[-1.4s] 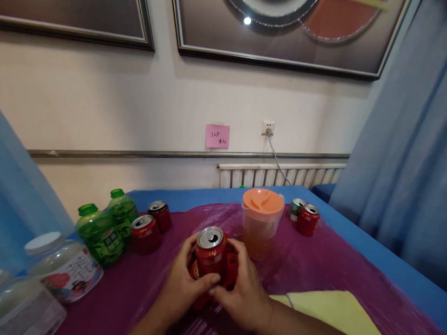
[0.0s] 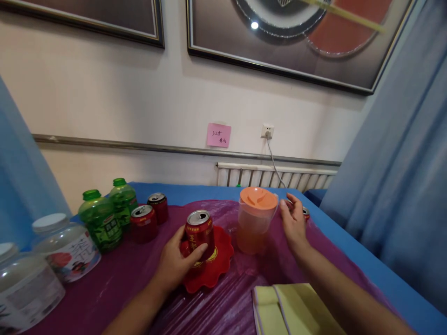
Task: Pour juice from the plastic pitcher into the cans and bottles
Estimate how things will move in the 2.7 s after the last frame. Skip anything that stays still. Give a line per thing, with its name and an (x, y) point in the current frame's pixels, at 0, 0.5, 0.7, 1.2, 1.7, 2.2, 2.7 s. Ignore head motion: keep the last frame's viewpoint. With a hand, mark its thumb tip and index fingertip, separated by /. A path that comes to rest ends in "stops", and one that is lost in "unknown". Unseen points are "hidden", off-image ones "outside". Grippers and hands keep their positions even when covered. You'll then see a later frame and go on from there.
red drink can: (200, 234) (201, 236) (200, 236) (202, 241) (204, 250) (204, 253) (206, 256)
plastic pitcher with orange lid: (256, 221) (254, 222) (251, 218) (247, 208) (254, 226) (253, 235) (252, 243)
left hand: (205, 242)/(200, 228) (206, 244)/(201, 229) (205, 244)/(200, 229) (206, 252)/(201, 230) (208, 267)/(205, 238) (209, 273)/(206, 241) (210, 277)/(209, 246)
right hand: (282, 201)/(286, 195) (275, 198)/(268, 205) (273, 195)/(272, 208) (274, 179)/(277, 197) (270, 190)/(277, 203) (263, 197)/(272, 205) (261, 201)/(269, 208)

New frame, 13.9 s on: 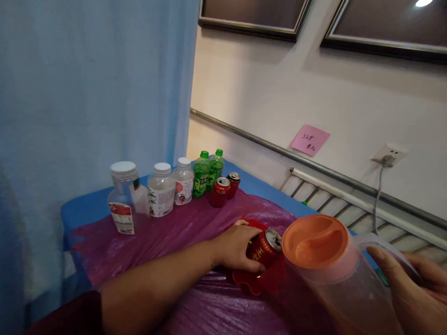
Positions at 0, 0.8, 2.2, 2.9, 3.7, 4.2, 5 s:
plastic pitcher with orange lid: hidden (335, 279) (329, 272) stops

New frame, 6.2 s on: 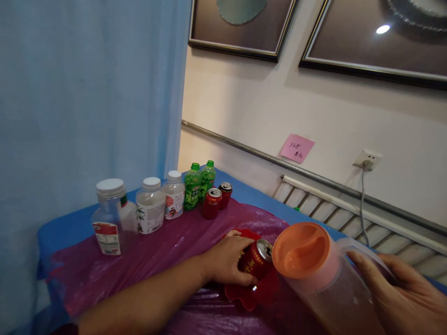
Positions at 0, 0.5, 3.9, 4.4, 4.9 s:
red drink can: (256, 260) (256, 261) (256, 254) (255, 252) (254, 250)
plastic pitcher with orange lid: (325, 281) (325, 282) hidden (315, 259) (322, 260)
left hand: (256, 290)/(264, 255) (257, 291)/(263, 255) (252, 281)/(260, 243) (250, 275)/(258, 241) (249, 271)/(258, 239)

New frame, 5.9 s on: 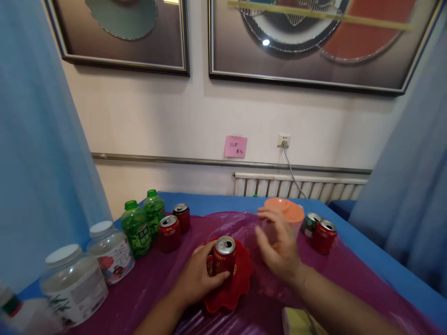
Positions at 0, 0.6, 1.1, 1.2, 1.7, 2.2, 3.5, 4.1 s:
red drink can: (224, 258) (231, 256) (335, 252) (342, 250) (340, 249) (345, 256) stops
left hand: (225, 274)/(224, 243) (229, 271)/(226, 238) (223, 251)/(217, 229) (223, 250)/(217, 230) (217, 248)/(214, 230) (215, 249)/(214, 236) (208, 224)/(203, 217) (204, 238)/(205, 231)
right hand: (258, 230)/(257, 217) (223, 269)/(231, 240) (330, 250)/(339, 238) (337, 244)/(347, 237) (337, 241)/(353, 238) outside outside outside

